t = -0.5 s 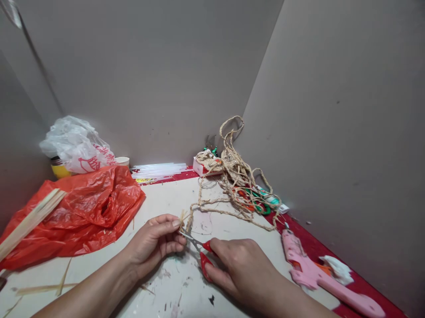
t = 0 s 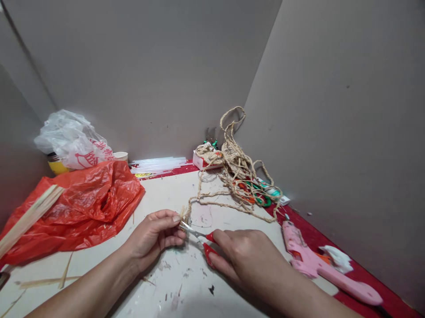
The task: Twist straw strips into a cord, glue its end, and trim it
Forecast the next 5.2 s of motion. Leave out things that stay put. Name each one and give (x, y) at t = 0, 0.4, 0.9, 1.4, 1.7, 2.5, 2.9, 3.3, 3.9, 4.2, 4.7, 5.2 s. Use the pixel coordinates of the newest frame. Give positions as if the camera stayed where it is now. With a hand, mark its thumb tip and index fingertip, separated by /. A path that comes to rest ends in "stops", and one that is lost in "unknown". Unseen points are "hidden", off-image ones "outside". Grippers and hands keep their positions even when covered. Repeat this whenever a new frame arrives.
red-handled scissors: (205, 242) (207, 244) (205, 253) (201, 249) stops
long twisted straw cord: (235, 177) (236, 175) (236, 173) (235, 176) (233, 174) (239, 178) (240, 182) (238, 181) (242, 179) (244, 186) (247, 160) (245, 161)
small woven straw sandal: hidden hidden hidden hidden hidden hidden hidden hidden (224, 147) (207, 196) (182, 191) (177, 190)
left hand: (180, 220)/(178, 220) (180, 222)/(179, 223) (172, 215)/(172, 215) (168, 211)/(167, 212) (170, 212)/(166, 214) (171, 211)/(168, 215) stops
right hand: (211, 250)/(220, 252) (212, 252)/(222, 252) (213, 256)/(221, 263) (226, 252)/(220, 249) (233, 151)/(234, 149) (245, 143)/(249, 141) (231, 141)/(226, 136) (239, 151)/(240, 148) (228, 134)/(231, 137) (201, 182)/(210, 179) (191, 170)/(190, 173) (182, 188)/(179, 174)

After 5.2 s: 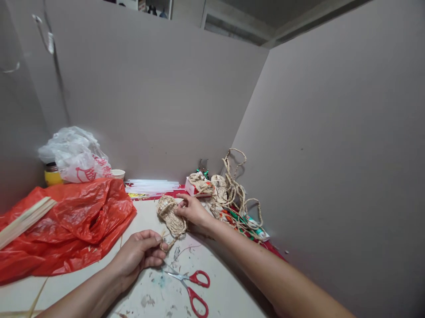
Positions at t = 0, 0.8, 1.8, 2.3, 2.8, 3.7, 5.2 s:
long twisted straw cord: (232, 196) (234, 195) (223, 216) (223, 214) (223, 213) (224, 211) (230, 213)
pink hot glue gun: (294, 296) (294, 296) (294, 296) (294, 296) (294, 296) (294, 296) outside
small woven straw sandal: (171, 216) (185, 191) (227, 170) (206, 178) (208, 170) (218, 178) (216, 183)
right hand: (175, 213)/(173, 198) (189, 192)/(193, 189) (231, 169)/(233, 168) (210, 172)/(208, 172) (213, 168)/(210, 169) (224, 172)/(225, 171) outside/(285, 290)

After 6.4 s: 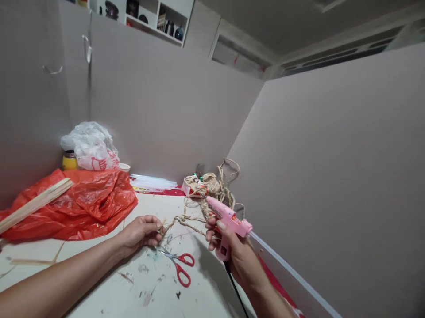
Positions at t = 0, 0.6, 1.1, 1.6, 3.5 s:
long twisted straw cord: (214, 198) (215, 211) (213, 210) (210, 212) (209, 212)
pink hot glue gun: (228, 221) (202, 248) (200, 248) (198, 248) (196, 247)
left hand: (165, 226)/(160, 228) (170, 227)/(166, 230) stops
right hand: (218, 224)/(211, 224) (190, 250)/(182, 249) (187, 254)/(179, 251) (186, 253)/(182, 241) (184, 250)/(181, 242)

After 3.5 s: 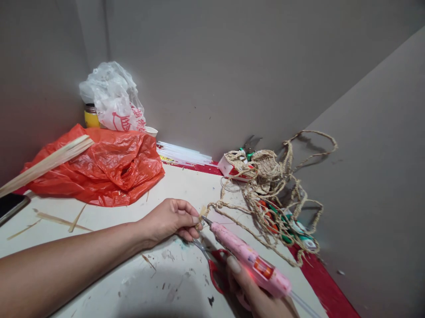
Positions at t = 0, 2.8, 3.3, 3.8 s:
long twisted straw cord: (264, 203) (292, 201) stops
pink hot glue gun: (248, 257) (262, 249) (264, 251) (268, 246)
right hand: (226, 255)/(217, 236) (251, 253)/(255, 243) (254, 255)/(259, 269) (254, 247)/(261, 258)

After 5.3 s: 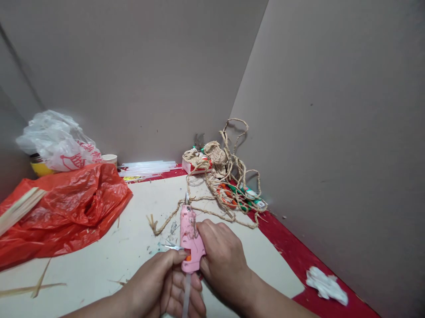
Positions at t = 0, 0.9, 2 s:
pink hot glue gun: (190, 237) (200, 226) (192, 234)
left hand: (185, 249)/(201, 290) (199, 270)/(196, 290) (185, 250)/(202, 286)
right hand: (198, 239)/(197, 246) (207, 229)/(209, 240) (197, 237)/(199, 244)

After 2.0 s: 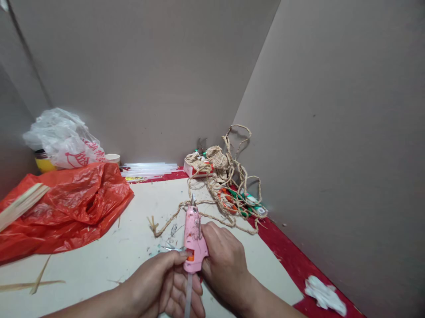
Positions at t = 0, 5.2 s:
long twisted straw cord: (222, 188) (214, 194)
pink hot glue gun: (193, 237) (197, 253)
left hand: (186, 252)/(202, 289) (159, 247)/(159, 251)
right hand: (198, 239)/(200, 247) (186, 261)/(180, 265)

